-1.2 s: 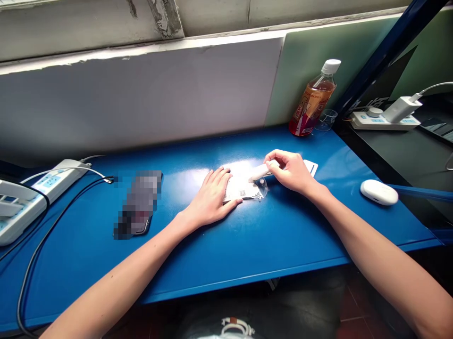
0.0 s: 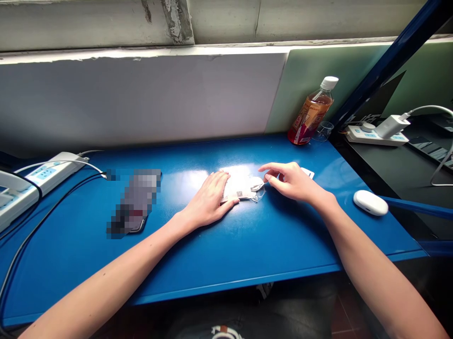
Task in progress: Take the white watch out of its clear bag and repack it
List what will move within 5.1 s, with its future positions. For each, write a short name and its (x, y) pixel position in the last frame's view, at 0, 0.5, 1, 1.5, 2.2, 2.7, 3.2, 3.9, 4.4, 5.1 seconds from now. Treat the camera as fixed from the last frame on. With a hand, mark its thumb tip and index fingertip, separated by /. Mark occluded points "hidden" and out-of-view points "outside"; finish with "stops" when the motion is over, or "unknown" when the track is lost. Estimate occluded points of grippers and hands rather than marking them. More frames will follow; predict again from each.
white wristwatch: (253, 185) (245, 186) (243, 187) (243, 187) (242, 187) (242, 187) (244, 189) (251, 179) (245, 188) (245, 190)
clear plastic bag with white label: (243, 188) (240, 188) (243, 188) (241, 188) (240, 189) (241, 188) (243, 189) (250, 182) (247, 195) (246, 193)
left hand: (238, 201)/(234, 178) (238, 201)/(235, 177) (237, 201)/(239, 179) (237, 200)/(239, 179) (238, 202)/(240, 181) (239, 202)/(234, 179) (238, 202)/(240, 179) (237, 204)/(231, 166) (241, 217)/(241, 174) (241, 214)/(236, 190)
right hand: (267, 178)/(258, 174) (260, 189)/(246, 174) (263, 177)/(254, 172) (256, 191)/(247, 188) (249, 199)/(243, 189) (258, 183)/(246, 179) (259, 183)/(249, 181) (264, 169)/(259, 170) (254, 177)/(250, 176) (255, 212)/(247, 174)

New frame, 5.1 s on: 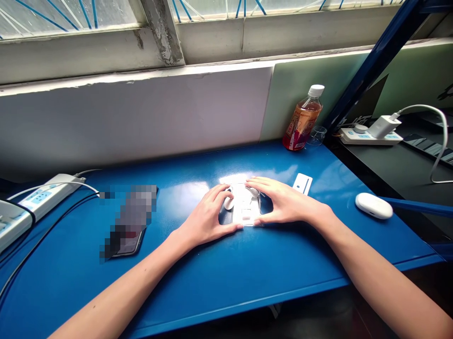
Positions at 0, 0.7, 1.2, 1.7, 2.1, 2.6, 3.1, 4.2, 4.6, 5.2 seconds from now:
left hand: (241, 226)/(235, 201) (243, 235)/(236, 190) (242, 234)/(234, 190) (236, 223)/(234, 188) (233, 213)/(232, 190) (238, 220)/(232, 190) (235, 214)/(234, 193) (237, 215)/(231, 186) (237, 215)/(231, 189) (237, 215)/(231, 191)
right hand: (256, 224)/(245, 184) (256, 228)/(246, 184) (257, 227)/(246, 185) (255, 214)/(248, 187) (257, 209)/(251, 190) (262, 215)/(253, 186) (265, 218)/(251, 186) (257, 194)/(253, 183) (261, 199)/(249, 192) (264, 195)/(253, 190)

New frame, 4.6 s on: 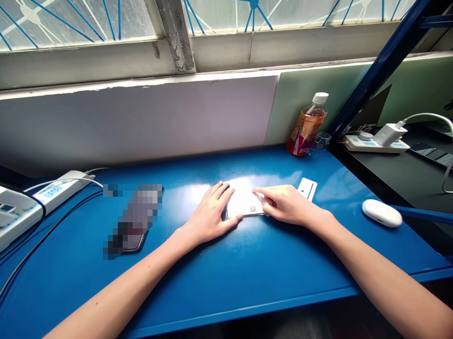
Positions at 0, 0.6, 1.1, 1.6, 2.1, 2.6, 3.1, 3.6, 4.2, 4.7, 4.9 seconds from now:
white wristwatch: hidden hidden hidden hidden hidden (257, 199) (262, 197) (273, 194) (279, 175) (275, 198) (272, 193)
clear plastic bag with white label: (246, 202) (246, 202) (247, 203) (244, 200) (244, 203) (246, 202) (245, 202) (247, 202) (248, 203) (235, 202) (235, 202)
left hand: (241, 217)/(235, 191) (240, 217)/(235, 192) (236, 215)/(234, 192) (241, 214)/(237, 191) (242, 216)/(237, 191) (242, 216)/(238, 190) (243, 217)/(239, 192) (242, 216)/(237, 193) (239, 217)/(235, 189) (257, 210)/(260, 198) (260, 211)/(261, 219)
right hand: (265, 202)/(253, 195) (268, 198)/(257, 193) (268, 191)/(261, 191) (262, 208)/(255, 199) (262, 202)/(258, 199) (268, 203)/(260, 189) (262, 206)/(254, 191) (275, 203)/(270, 196) (279, 176)/(275, 174) (269, 206)/(268, 197) (270, 199)/(269, 198)

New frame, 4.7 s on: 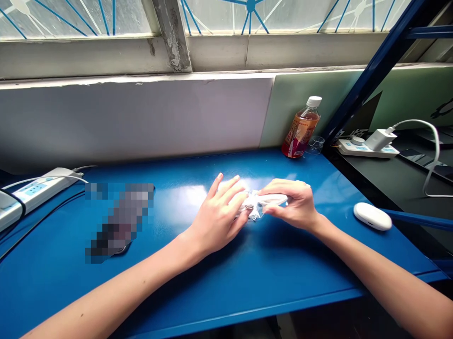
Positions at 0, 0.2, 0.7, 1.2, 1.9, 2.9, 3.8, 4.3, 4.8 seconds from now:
white wristwatch: (268, 200) (264, 194) (246, 183) (248, 186) (248, 187) (250, 186) stops
left hand: (249, 212)/(252, 199) (251, 212)/(252, 221) (254, 200)/(264, 213) (255, 203)/(267, 218) (258, 204)/(272, 217) (257, 204)/(270, 215) (260, 208)/(272, 217) stops
right hand: (261, 208)/(260, 199) (261, 200)/(260, 199) (247, 160)/(224, 167) (248, 165)/(226, 178) (248, 168)/(227, 176) (255, 166)/(232, 174) (245, 185)/(229, 174) (251, 172)/(228, 173) (254, 164)/(228, 175)

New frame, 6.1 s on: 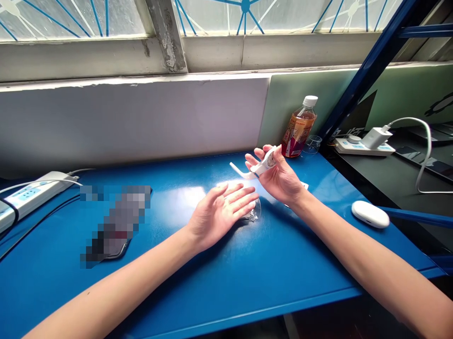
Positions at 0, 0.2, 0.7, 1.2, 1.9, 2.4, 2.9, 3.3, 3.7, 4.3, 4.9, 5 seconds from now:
white wristwatch: (262, 165) (251, 182) (248, 192) (249, 193) (246, 187) (247, 192) (246, 198) (253, 195) (256, 196) (253, 198) (247, 201) (246, 201)
clear plastic bag with white label: (247, 211) (247, 211) (247, 211) (247, 211) (247, 211) (247, 211) (236, 206) stops
left hand: (229, 181)/(246, 183) (252, 200)/(253, 188) (263, 205)/(266, 216) (262, 206)/(267, 219) (256, 197)/(258, 209) (233, 200)/(244, 191) (233, 222)/(232, 195) (231, 220)/(231, 195) (228, 214)/(229, 193) (230, 217)/(231, 194) stops
right hand: (275, 147)/(264, 151) (254, 171)/(241, 174) (264, 156)/(228, 171) (267, 151)/(228, 176) (262, 154)/(232, 171) (247, 193)/(245, 191) (254, 187)/(251, 191) (263, 187)/(260, 191) (265, 186)/(263, 191) (259, 191)/(260, 191) (258, 196)/(251, 194) (257, 196)/(249, 194)

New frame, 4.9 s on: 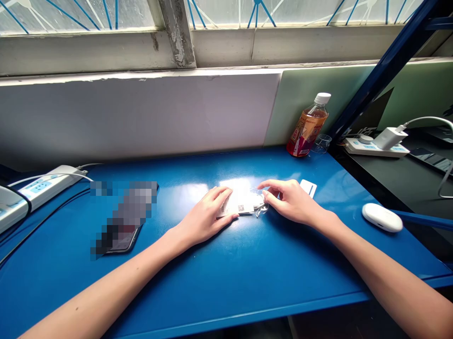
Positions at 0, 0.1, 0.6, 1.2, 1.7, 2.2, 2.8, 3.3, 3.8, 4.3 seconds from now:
white wristwatch: (253, 200) (253, 200) (244, 201) hidden hidden hidden hidden hidden (245, 199) (255, 194)
clear plastic bag with white label: (243, 203) (244, 203) (242, 203) (246, 203) (244, 204) (243, 204) (240, 204) (247, 208) (243, 200) (250, 196)
left hand: (236, 216)/(237, 192) (236, 215)/(237, 192) (237, 215)/(239, 194) (238, 218)/(242, 195) (238, 218)/(242, 196) (238, 218)/(242, 196) (239, 218)/(244, 196) (238, 218)/(250, 201) (234, 212)/(238, 190) (232, 216)/(235, 183)
right hand: (265, 195)/(258, 192) (264, 195)/(256, 192) (257, 203)/(248, 189) (262, 192)/(254, 187) (255, 211)/(251, 205) (254, 211)/(248, 206) (252, 212)/(241, 205) (261, 197)/(248, 195) (263, 195)/(254, 194) (267, 181)/(264, 185)

